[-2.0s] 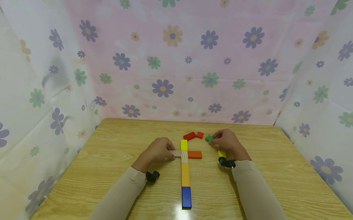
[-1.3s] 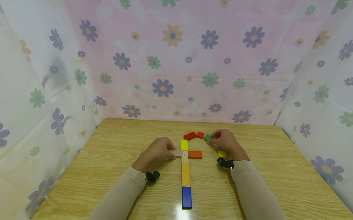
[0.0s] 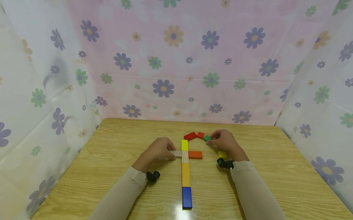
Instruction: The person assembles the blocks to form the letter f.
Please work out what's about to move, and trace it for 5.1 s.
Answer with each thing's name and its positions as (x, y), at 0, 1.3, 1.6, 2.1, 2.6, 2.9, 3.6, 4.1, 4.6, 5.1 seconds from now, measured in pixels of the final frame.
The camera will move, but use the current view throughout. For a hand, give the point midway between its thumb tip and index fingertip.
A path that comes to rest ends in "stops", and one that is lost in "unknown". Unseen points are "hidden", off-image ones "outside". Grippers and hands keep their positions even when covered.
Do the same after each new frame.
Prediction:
right hand: (213, 141) (212, 141) (213, 140) (213, 139) (213, 141) (213, 143) (214, 147) (216, 148) (223, 150) (227, 152)

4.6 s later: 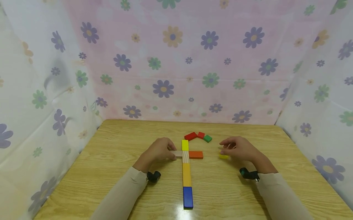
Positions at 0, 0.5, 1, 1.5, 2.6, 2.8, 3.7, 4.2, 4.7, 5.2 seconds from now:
small yellow square block: (223, 155) (223, 154) (223, 154) (222, 154) (217, 148) (216, 147) stops

